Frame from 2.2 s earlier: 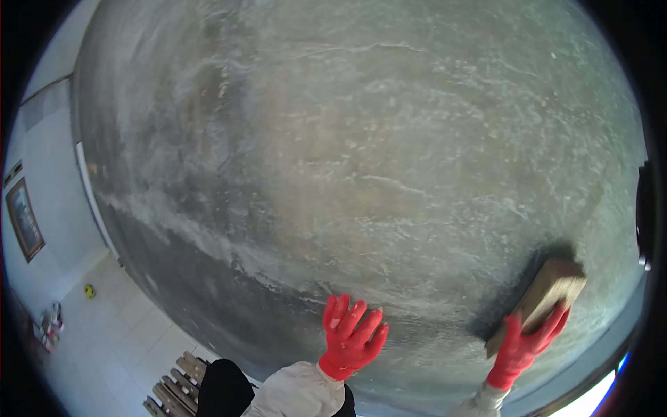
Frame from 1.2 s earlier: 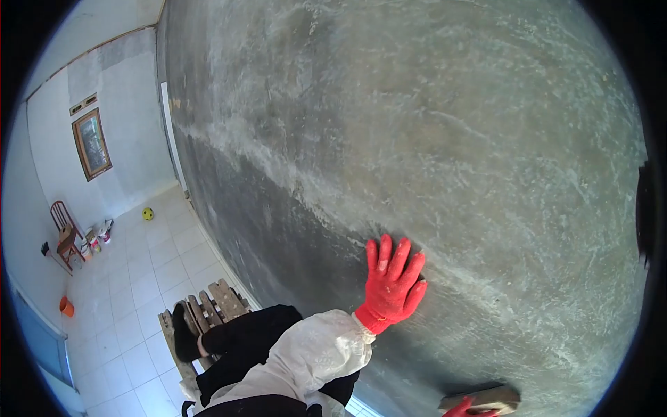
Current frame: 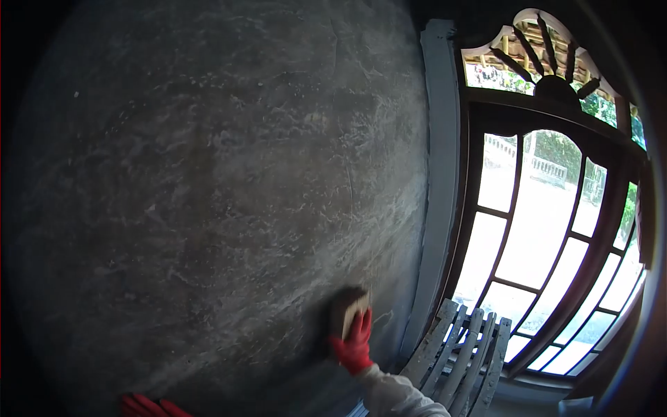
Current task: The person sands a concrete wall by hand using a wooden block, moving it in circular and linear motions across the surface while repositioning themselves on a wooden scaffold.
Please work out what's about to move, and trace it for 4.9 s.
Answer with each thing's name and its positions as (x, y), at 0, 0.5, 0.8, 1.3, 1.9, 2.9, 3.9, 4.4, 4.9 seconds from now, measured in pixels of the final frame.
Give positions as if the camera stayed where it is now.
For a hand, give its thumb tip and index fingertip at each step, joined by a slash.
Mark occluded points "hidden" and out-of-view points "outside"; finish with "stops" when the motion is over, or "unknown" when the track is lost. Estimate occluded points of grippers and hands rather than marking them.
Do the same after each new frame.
wooden sanding block: (350, 316) (359, 218) (360, 325) (353, 283) (319, 301) (301, 380) hidden hidden (356, 313)
left hand: (166, 400)/(133, 391) (166, 400)/(133, 391) (167, 400)/(135, 388) (163, 405)/(136, 393) (147, 405)/(119, 392) (160, 413)/(140, 402) unknown
right hand: (325, 334)/(359, 306) (339, 248)/(374, 208) (343, 330)/(373, 306) (335, 288)/(371, 258) (296, 313)/(331, 275) (282, 376)/(316, 356) unknown

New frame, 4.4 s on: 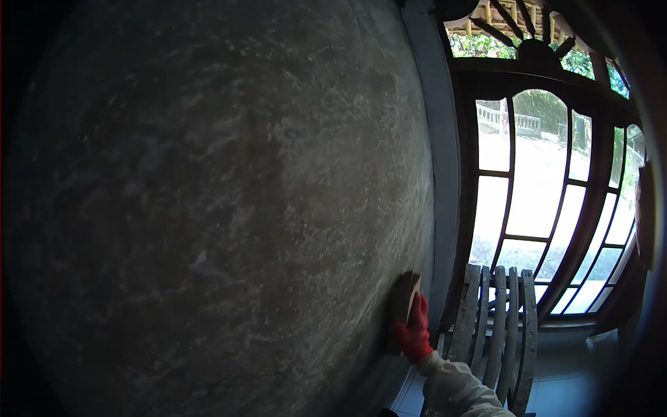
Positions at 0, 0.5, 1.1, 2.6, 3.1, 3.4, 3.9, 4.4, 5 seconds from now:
wooden sanding block: hidden (407, 299) (414, 251) hidden hidden hidden (400, 206) (421, 197) (422, 228)

